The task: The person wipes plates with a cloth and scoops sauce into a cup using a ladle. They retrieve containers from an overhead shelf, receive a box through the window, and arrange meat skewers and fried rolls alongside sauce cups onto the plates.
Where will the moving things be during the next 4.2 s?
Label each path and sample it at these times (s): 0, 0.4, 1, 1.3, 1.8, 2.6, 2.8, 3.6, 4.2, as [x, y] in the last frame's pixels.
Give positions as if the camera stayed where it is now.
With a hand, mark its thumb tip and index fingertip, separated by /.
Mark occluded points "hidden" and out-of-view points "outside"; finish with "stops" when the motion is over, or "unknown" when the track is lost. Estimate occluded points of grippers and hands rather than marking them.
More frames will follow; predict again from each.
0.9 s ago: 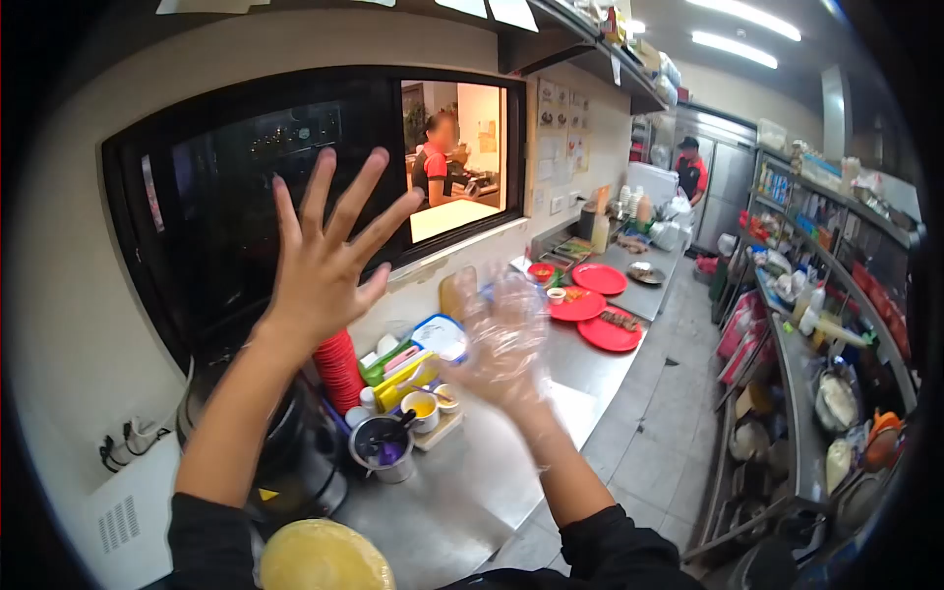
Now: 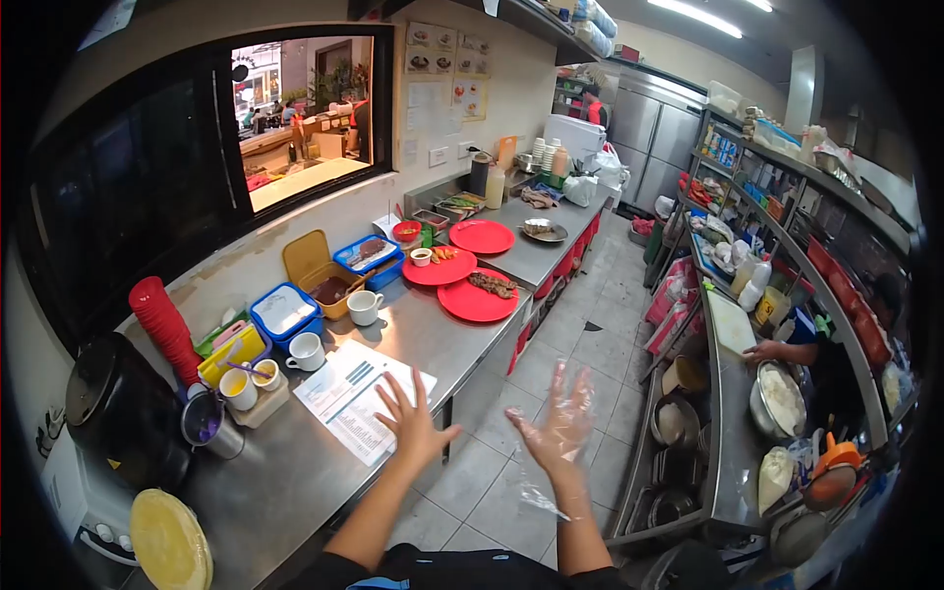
bunch of fried rolls: [443, 255] [443, 255] [443, 255] [443, 255] [443, 255] [443, 257] [443, 262] [422, 269] [422, 271]
left hand: [464, 433]/[426, 371] [524, 433]/[516, 372] [548, 354]/[543, 312] [563, 361]/[559, 333] [447, 294]/[428, 281] [421, 287]/[405, 283] [418, 281]/[404, 276] [417, 281]/[414, 282] [424, 281]/[422, 283]
right hand: [495, 414]/[552, 364] [531, 407]/[577, 360] [604, 355]/[628, 350] [585, 327]/[595, 313] [465, 239]/[463, 217] [441, 254]/[444, 250] [443, 258]/[446, 253] [432, 253]/[431, 252] [442, 261]/[441, 261]

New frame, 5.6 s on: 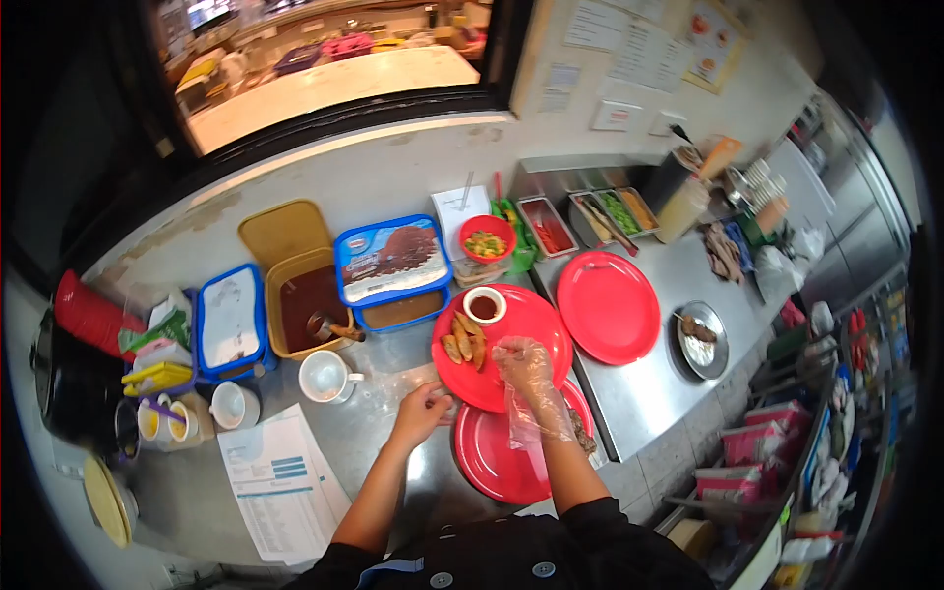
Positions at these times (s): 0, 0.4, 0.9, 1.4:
left hand: [448, 394]/[448, 382] [588, 469]/[595, 450] outside [368, 404]/[345, 357]
right hand: [496, 348]/[502, 343] [639, 519]/[638, 523] outside outside

